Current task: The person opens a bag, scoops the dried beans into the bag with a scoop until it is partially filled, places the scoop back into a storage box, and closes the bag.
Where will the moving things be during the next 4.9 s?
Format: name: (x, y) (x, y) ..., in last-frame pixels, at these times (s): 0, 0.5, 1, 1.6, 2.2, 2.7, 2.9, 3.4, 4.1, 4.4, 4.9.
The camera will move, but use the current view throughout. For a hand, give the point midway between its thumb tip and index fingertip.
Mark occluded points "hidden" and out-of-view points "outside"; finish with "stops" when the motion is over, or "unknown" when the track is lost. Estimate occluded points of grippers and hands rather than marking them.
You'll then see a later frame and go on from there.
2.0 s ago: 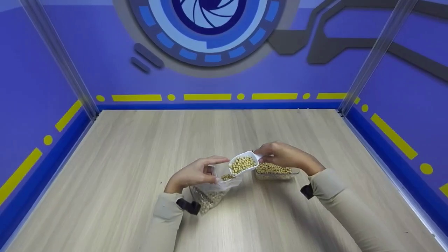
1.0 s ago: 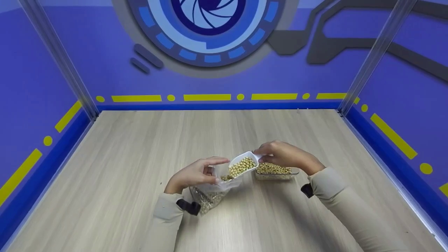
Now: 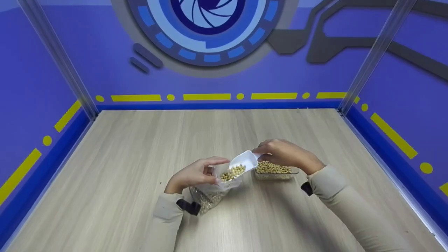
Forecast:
white plastic scoop: (245, 162) (245, 162) (247, 160) (261, 151) (280, 151) (288, 152) (290, 154) (290, 158) (289, 162) (288, 163) (284, 164)
right hand: (258, 160) (259, 159) (262, 158) (276, 152) (293, 150) (300, 151) (300, 152) (298, 155) (296, 160) (297, 164) (293, 163)

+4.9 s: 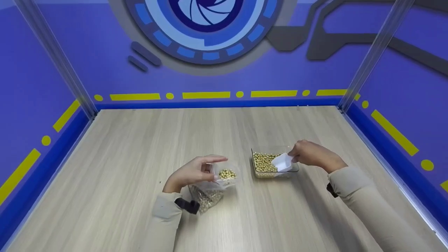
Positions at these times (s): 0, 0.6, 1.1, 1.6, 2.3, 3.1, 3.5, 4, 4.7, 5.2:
white plastic scoop: (283, 162) (279, 163) (273, 163) (270, 163) (270, 161) (271, 161) (271, 161) (272, 160) (274, 155) (275, 153)
right hand: (293, 162) (293, 165) (284, 164) (281, 163) (282, 162) (283, 161) (283, 160) (283, 159) (285, 156) (285, 154)

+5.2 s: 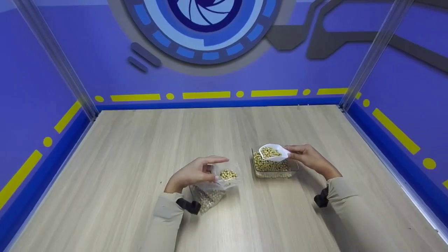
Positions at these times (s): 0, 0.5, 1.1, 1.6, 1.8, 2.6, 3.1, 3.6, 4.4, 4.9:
white plastic scoop: (275, 153) (271, 148) (258, 154) (250, 160) (246, 162) (243, 164) stops
right hand: (286, 154) (283, 150) (271, 153) (262, 159) (259, 160) stops

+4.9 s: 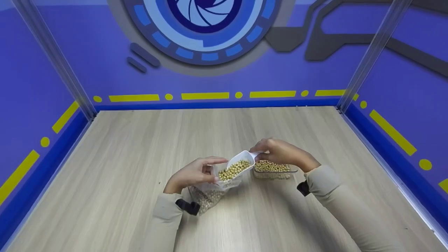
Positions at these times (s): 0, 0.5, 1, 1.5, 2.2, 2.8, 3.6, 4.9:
white plastic scoop: (242, 162) (244, 158) (244, 156) (254, 149) (277, 150) (288, 152) (285, 156) (274, 156)
left hand: (226, 173) (224, 170) (222, 168) stops
right hand: (255, 159) (257, 155) (257, 151) (268, 147) (290, 149) (298, 151) (294, 152) (285, 156)

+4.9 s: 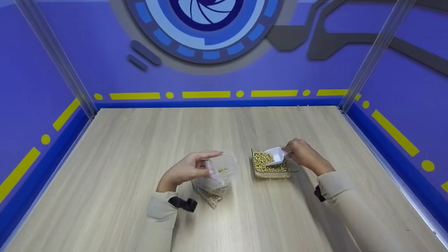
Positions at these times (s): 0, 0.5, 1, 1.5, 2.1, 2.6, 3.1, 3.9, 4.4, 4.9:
white plastic scoop: (275, 156) (270, 156) (269, 157) (269, 157) (269, 158) (270, 160) (272, 160) (274, 157) (274, 152) (268, 148)
right hand: (286, 155) (282, 157) (280, 157) (280, 158) (281, 158) (281, 158) (282, 158) (284, 156) (285, 151) (279, 147)

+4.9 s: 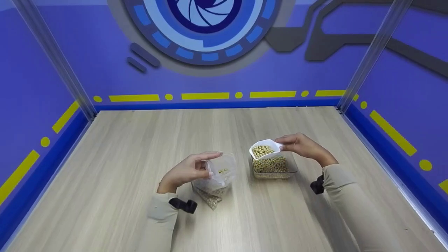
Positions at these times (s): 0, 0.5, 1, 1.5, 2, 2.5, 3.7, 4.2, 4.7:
white plastic scoop: (267, 148) (257, 148) (247, 153) (242, 155) stops
right hand: (278, 148) (270, 147) (261, 151) (256, 153) (255, 153) (255, 153) stops

